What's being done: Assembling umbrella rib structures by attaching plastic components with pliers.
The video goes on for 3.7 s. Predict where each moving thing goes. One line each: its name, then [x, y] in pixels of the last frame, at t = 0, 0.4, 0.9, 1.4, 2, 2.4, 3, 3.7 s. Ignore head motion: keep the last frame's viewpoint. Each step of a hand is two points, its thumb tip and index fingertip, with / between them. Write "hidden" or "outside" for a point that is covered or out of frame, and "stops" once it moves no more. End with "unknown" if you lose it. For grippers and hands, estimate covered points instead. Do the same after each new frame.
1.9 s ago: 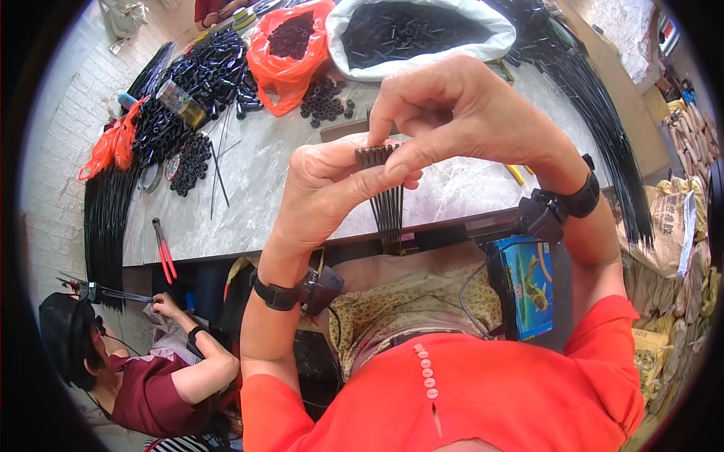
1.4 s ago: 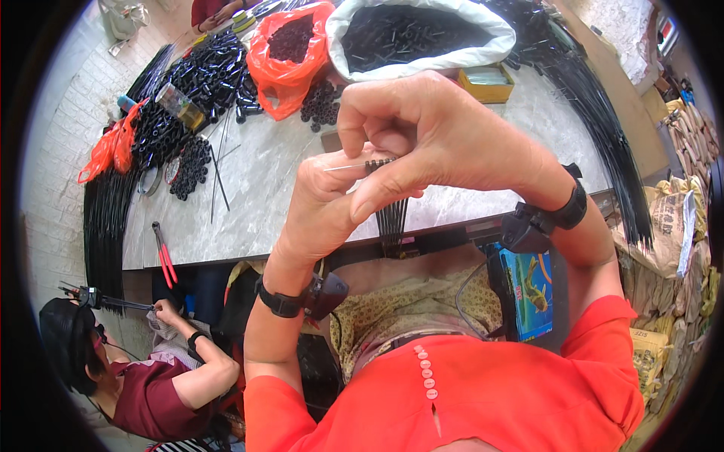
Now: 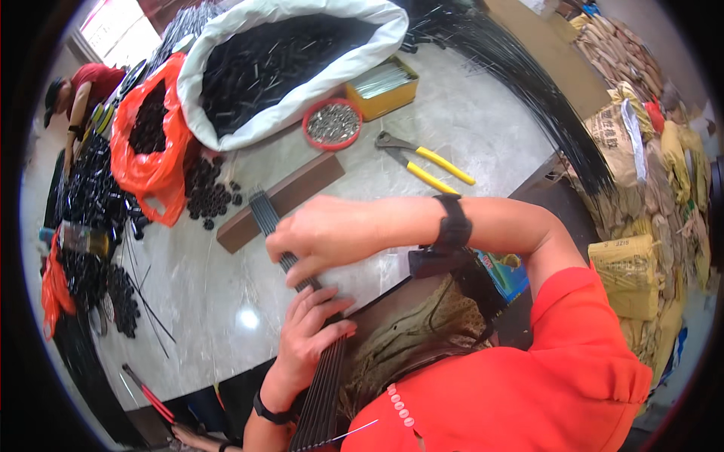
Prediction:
thin silver wire: [337, 437] [329, 441] [319, 445] outside outside hidden hidden [343, 446]
thin silver wire: hidden hidden hidden [291, 172] [291, 176] [289, 177] [286, 178] [277, 182]
right hand: [298, 279]/[294, 259] [382, 76]/[386, 73] [383, 65]/[387, 62] [308, 157]/[307, 154] [308, 160]/[305, 160] [305, 164]/[305, 164] [306, 164]/[299, 165] [300, 164]/[288, 167]

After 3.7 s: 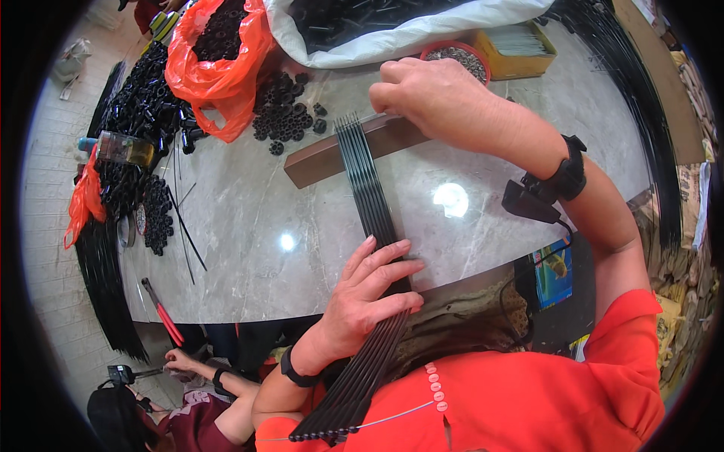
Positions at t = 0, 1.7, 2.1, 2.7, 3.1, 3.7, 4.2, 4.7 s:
thin silver wire: [360, 427] [255, 395] [256, 381] [262, 394] [328, 396] [337, 419] [333, 421] [331, 421]
thin silver wire: [371, 118] [348, 125] hidden hidden hidden hidden hidden hidden
thin silver wire: hidden hidden hidden hidden [416, 99] [374, 110] stops
right hand: [404, 104]/[389, 103] [377, 111]/[372, 103] [504, 32]/[507, 28] [526, 28]/[520, 21] [439, 70]/[436, 65] [404, 103]/[400, 102] [402, 104]/[398, 100] [395, 100]/[393, 97]

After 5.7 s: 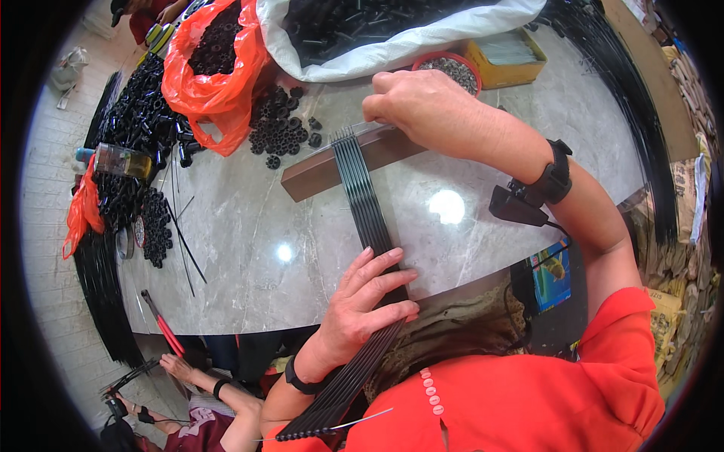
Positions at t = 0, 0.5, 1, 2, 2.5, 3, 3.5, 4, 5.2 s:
bundle of black umbrella ribs: [388, 286] [389, 286] [391, 286] [391, 287] [390, 287] [390, 287] [391, 288] [391, 288] [326, 426]
thin silver wire: [362, 125] [360, 123] [362, 122] [361, 124] [357, 130] [357, 131] [351, 134] [337, 140] hidden
left hand: [409, 317]/[413, 310] [409, 317]/[413, 309] [411, 319]/[414, 308] [410, 316]/[412, 310] [411, 316]/[411, 310] [410, 318]/[412, 310] [411, 317]/[413, 311] [410, 317]/[411, 311] outside/[238, 448]
right hand: [385, 114]/[380, 113] [388, 111]/[378, 108] [398, 109]/[381, 108] [393, 112]/[379, 110] [387, 110]/[372, 110] [388, 113]/[372, 111] [380, 114]/[363, 110] [367, 126]/[343, 120] [457, 377]/[430, 363]

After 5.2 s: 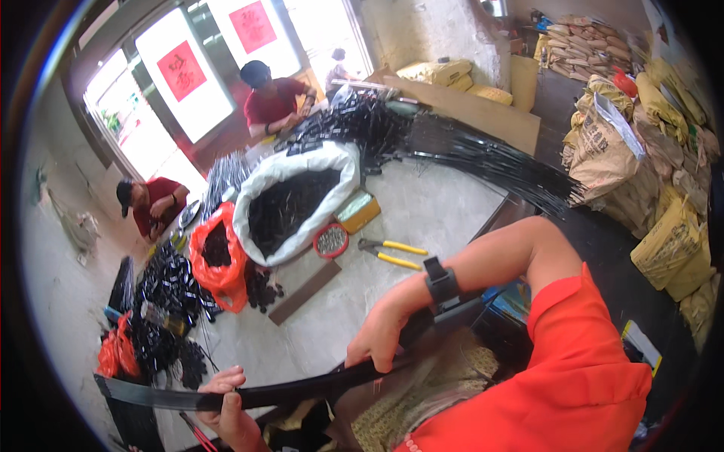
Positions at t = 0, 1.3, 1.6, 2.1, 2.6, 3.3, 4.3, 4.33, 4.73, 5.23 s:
bundle of black umbrella ribs: [288, 391] [500, 308] [444, 350] [365, 393] [355, 384] [356, 381] [384, 378] [389, 381] [395, 388] [406, 383]
thin silver wire: hidden hidden hidden hidden hidden [355, 376] [358, 347] [359, 343] stops
left hand: [237, 389]/[234, 382] [501, 308]/[494, 322] [422, 319]/[435, 323] [328, 350]/[348, 350] [331, 369]/[353, 359] [358, 375]/[378, 380] [373, 352]/[382, 349] [378, 348]/[385, 351] [362, 346]/[374, 351] [406, 372]/[418, 374]
right hand: [386, 377]/[372, 379] [492, 296]/[482, 273] [438, 319]/[418, 308] [422, 377]/[412, 363] [412, 382]/[413, 373] [433, 397]/[424, 390] [379, 412]/[325, 374] [393, 428]/[323, 389] [384, 348]/[385, 347] [367, 357]/[358, 359]

